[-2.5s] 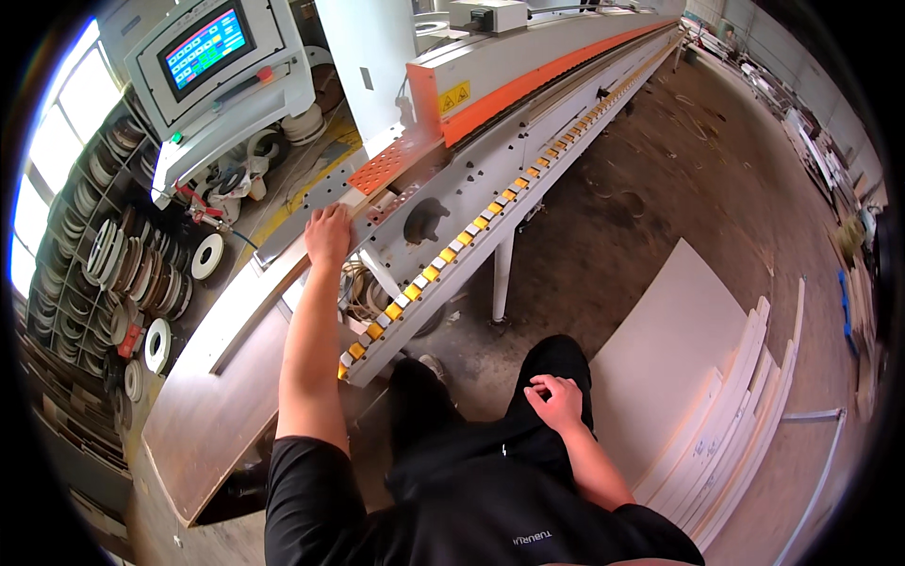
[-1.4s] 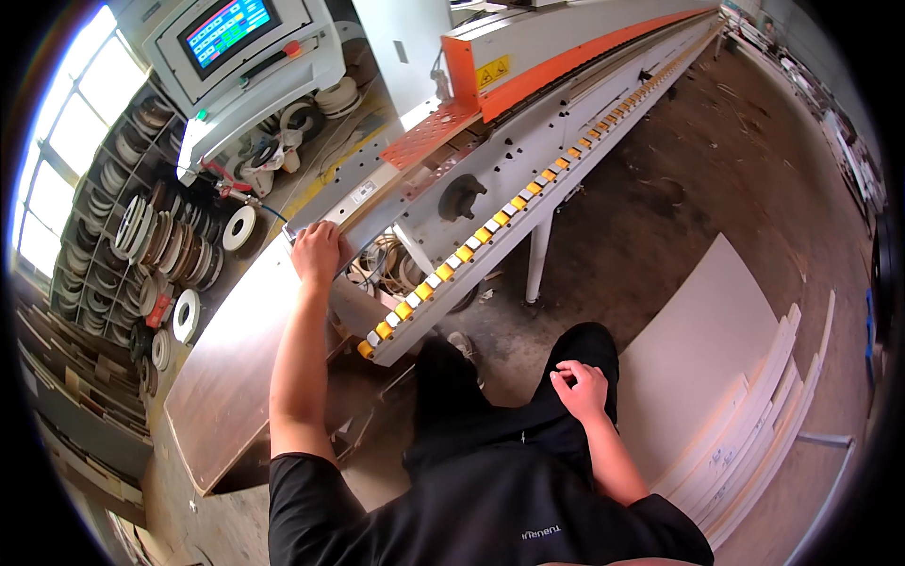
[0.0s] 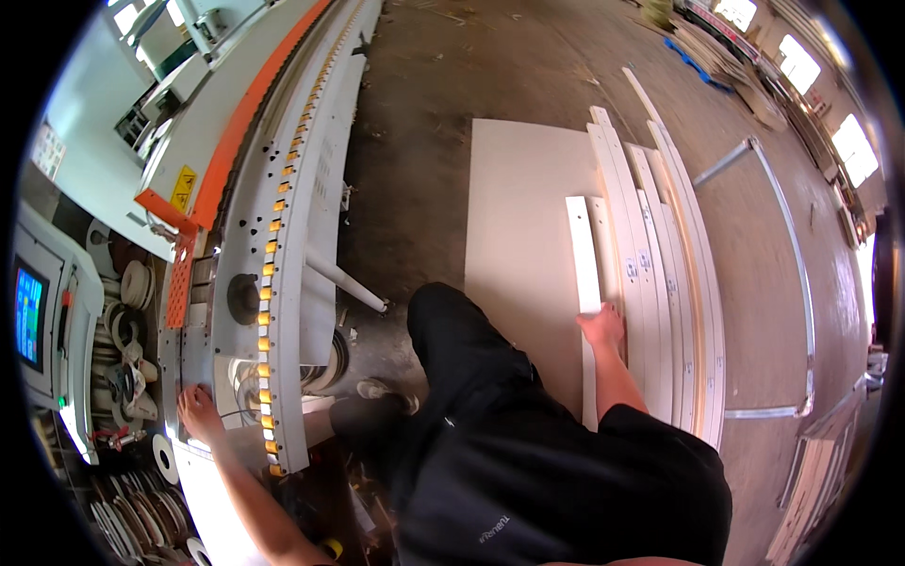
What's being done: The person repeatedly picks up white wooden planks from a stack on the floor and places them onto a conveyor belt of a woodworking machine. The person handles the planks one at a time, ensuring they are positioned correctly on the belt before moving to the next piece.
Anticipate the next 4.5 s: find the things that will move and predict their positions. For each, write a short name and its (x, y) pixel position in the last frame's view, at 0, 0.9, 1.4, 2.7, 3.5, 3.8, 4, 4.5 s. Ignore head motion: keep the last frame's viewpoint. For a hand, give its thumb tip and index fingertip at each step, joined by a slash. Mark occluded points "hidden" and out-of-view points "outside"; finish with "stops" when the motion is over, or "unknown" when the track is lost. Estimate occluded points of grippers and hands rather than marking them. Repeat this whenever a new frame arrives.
white wooden plank: (588, 300) (617, 208) (394, 340) (185, 440) (173, 443) (172, 441) (172, 421) (176, 415)
left hand: (196, 390)/(195, 388) (204, 386)/(201, 386) (380, 377)/(374, 350) (218, 436)/(207, 430) (193, 396)/(190, 395) stops
right hand: (581, 318)/(605, 305) (676, 214)/(655, 201) (505, 274)/(474, 274) (428, 352)/(424, 336) stops

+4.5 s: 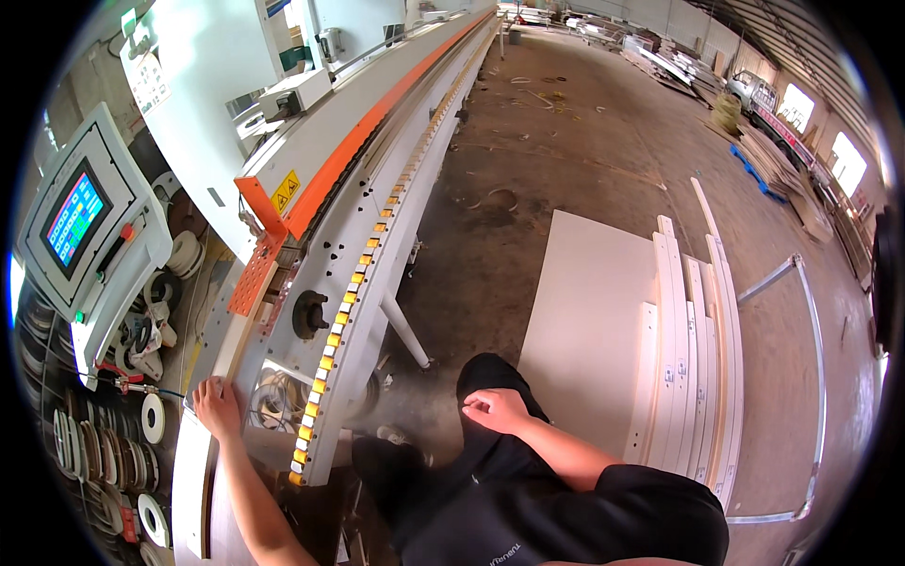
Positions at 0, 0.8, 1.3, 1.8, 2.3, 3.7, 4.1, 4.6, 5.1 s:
white wooden plank: (213, 393) (215, 387) (216, 384) (214, 398) (227, 373) (251, 300) hidden hidden hidden
white wooden plank: (643, 385) (643, 385) (643, 385) (643, 385) (643, 385) (643, 385) (643, 385) (633, 392) (620, 388)
left hand: (224, 383)/(217, 381) (221, 383)/(217, 382) (221, 383)/(215, 380) (224, 381)/(221, 378) (244, 335)/(238, 329) (231, 366)/(226, 359) (225, 368)/(223, 369) stops
right hand: (466, 411)/(469, 403) (465, 411)/(468, 404) (465, 411)/(468, 405) (466, 412)/(468, 405) (471, 408)/(474, 402) (470, 405)/(472, 398) (575, 382)/(593, 368) (606, 406)/(628, 393) (608, 413)/(628, 411)

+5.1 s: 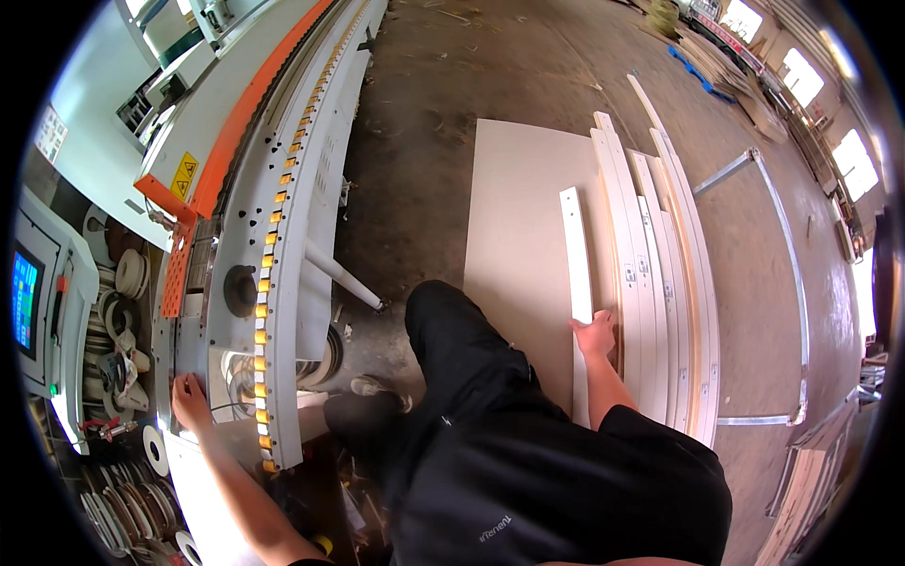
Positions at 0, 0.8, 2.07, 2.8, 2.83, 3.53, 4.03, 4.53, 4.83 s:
white wooden plank: (581, 296) (675, 183) (289, 419) (192, 430) (191, 430) (176, 434) (176, 432) (175, 408) (180, 399)
left hand: (188, 375)/(189, 377) (195, 371)/(196, 373) (318, 416)/(299, 401) (211, 444)/(197, 435) (210, 439)/(196, 429) (188, 389)/(184, 386) stops
right hand: (575, 322)/(596, 318) (650, 184)/(650, 180) (412, 346)/(399, 336) (426, 354)/(422, 343) (425, 354)/(421, 343) (427, 349)/(428, 341) (423, 354)/(424, 347) (417, 360)/(420, 353) (416, 362)/(418, 355)

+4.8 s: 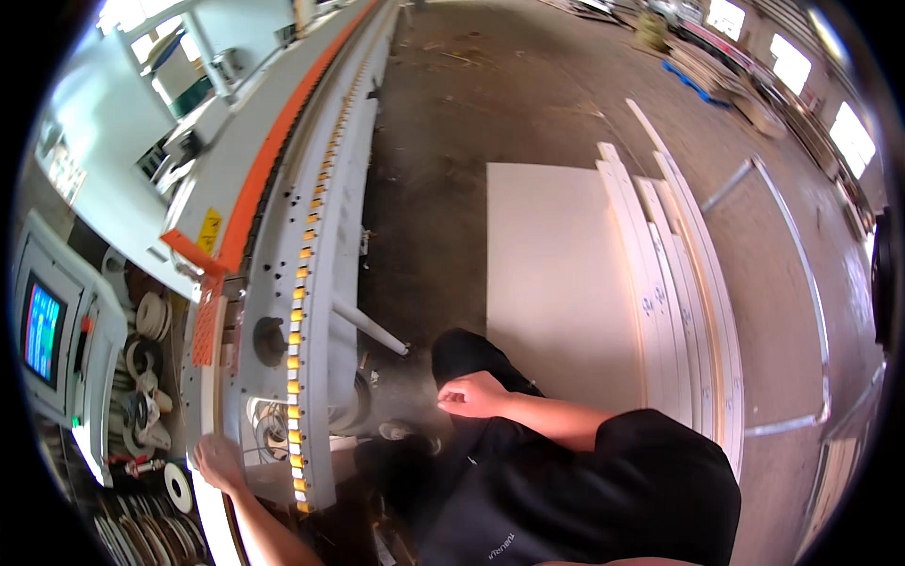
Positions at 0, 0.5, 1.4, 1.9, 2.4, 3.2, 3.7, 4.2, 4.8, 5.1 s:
white wooden plank: (211, 446) (208, 446) (216, 448) (215, 439) (214, 439) (211, 343) hidden hidden hidden hidden
long white wooden plank: (646, 301) (646, 301) (646, 301) (646, 301) (646, 301) (646, 301) (646, 304) (621, 296) (590, 294) (584, 271)
left hand: (213, 440)/(209, 437) (212, 443)/(207, 441) (217, 402)/(214, 399) (218, 409)/(212, 404) (227, 507)/(221, 505) (215, 429)/(211, 428) (213, 430)/(210, 426) (216, 432)/(212, 428) stops
right hand: (443, 406)/(445, 400) (442, 406)/(443, 400) (450, 402)/(451, 398) (454, 397)/(455, 393) (449, 399)/(450, 396) (486, 357)/(487, 351) (634, 348)/(653, 328) (614, 333)/(634, 316) (582, 434)/(611, 414) (588, 372)/(611, 359)

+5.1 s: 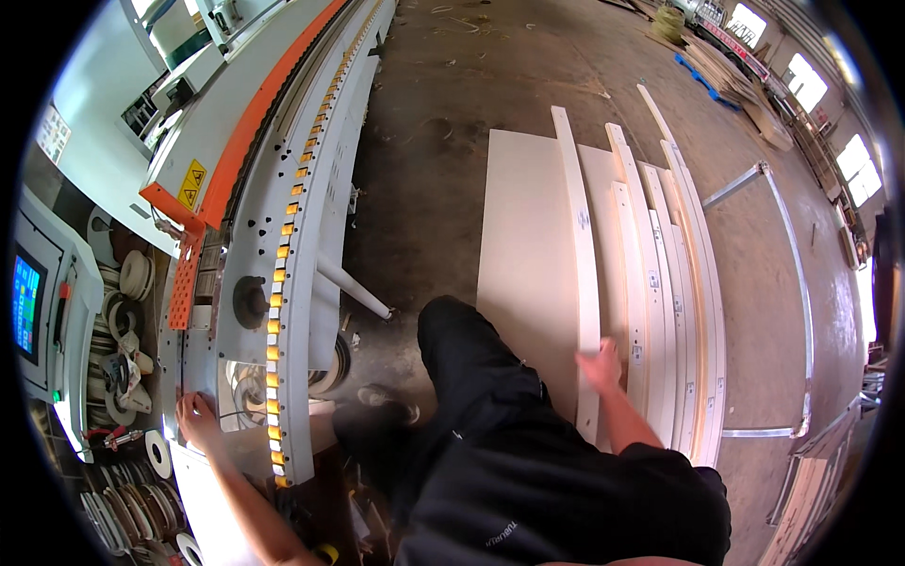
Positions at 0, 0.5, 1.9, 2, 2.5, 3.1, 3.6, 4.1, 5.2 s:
long white wooden plank: (587, 250) (545, 228) (372, 412) (357, 424) (213, 474) (183, 470) (184, 470) (179, 448) (194, 423)
left hand: (195, 395)/(196, 393) (197, 393)/(197, 390) (370, 451)/(340, 417) (366, 445)/(339, 416) (240, 484)/(218, 466) (204, 404)/(198, 397) (196, 386)/(193, 381) (196, 367)/(192, 362) (218, 513)/(210, 512)
right hand: (578, 355)/(603, 344) (535, 253)/(530, 262) (380, 385)/(371, 387) (369, 412)/(357, 410) (424, 360)/(418, 353) (445, 349)/(444, 342) (434, 348)/(436, 342) (429, 354)/(432, 347) (434, 342)/(437, 338)

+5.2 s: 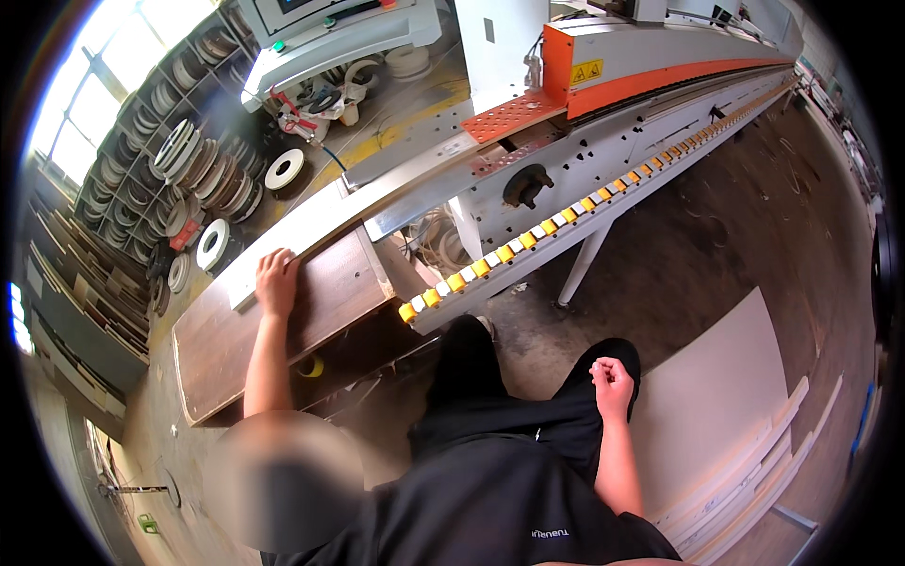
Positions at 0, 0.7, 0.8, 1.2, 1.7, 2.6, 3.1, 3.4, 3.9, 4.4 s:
long white wooden plank: (379, 197) (425, 167) (435, 158) (485, 134) (522, 122) hidden hidden hidden hidden hidden
white wooden plank: (716, 493) (716, 493) (716, 493) (716, 493) (716, 493) (716, 493) (694, 493) (687, 486) (696, 442) (646, 446)
left hand: (295, 260)/(289, 252) (305, 252)/(297, 249) (315, 244)/(307, 242) (359, 214)/(347, 216) (419, 176)/(407, 177) (425, 162)/(418, 163) (425, 161)/(417, 162) (425, 162)/(418, 165) (435, 180)/(433, 176) (557, 394)/(581, 383)
right hand: (595, 363)/(597, 363) (586, 361)/(591, 362) (587, 362)/(591, 362) (587, 362)/(592, 362) (588, 362)/(592, 363) (656, 410)/(665, 409) (659, 498)/(678, 502) (648, 491)/(664, 501) (652, 441)/(673, 442) (589, 420)/(607, 412)

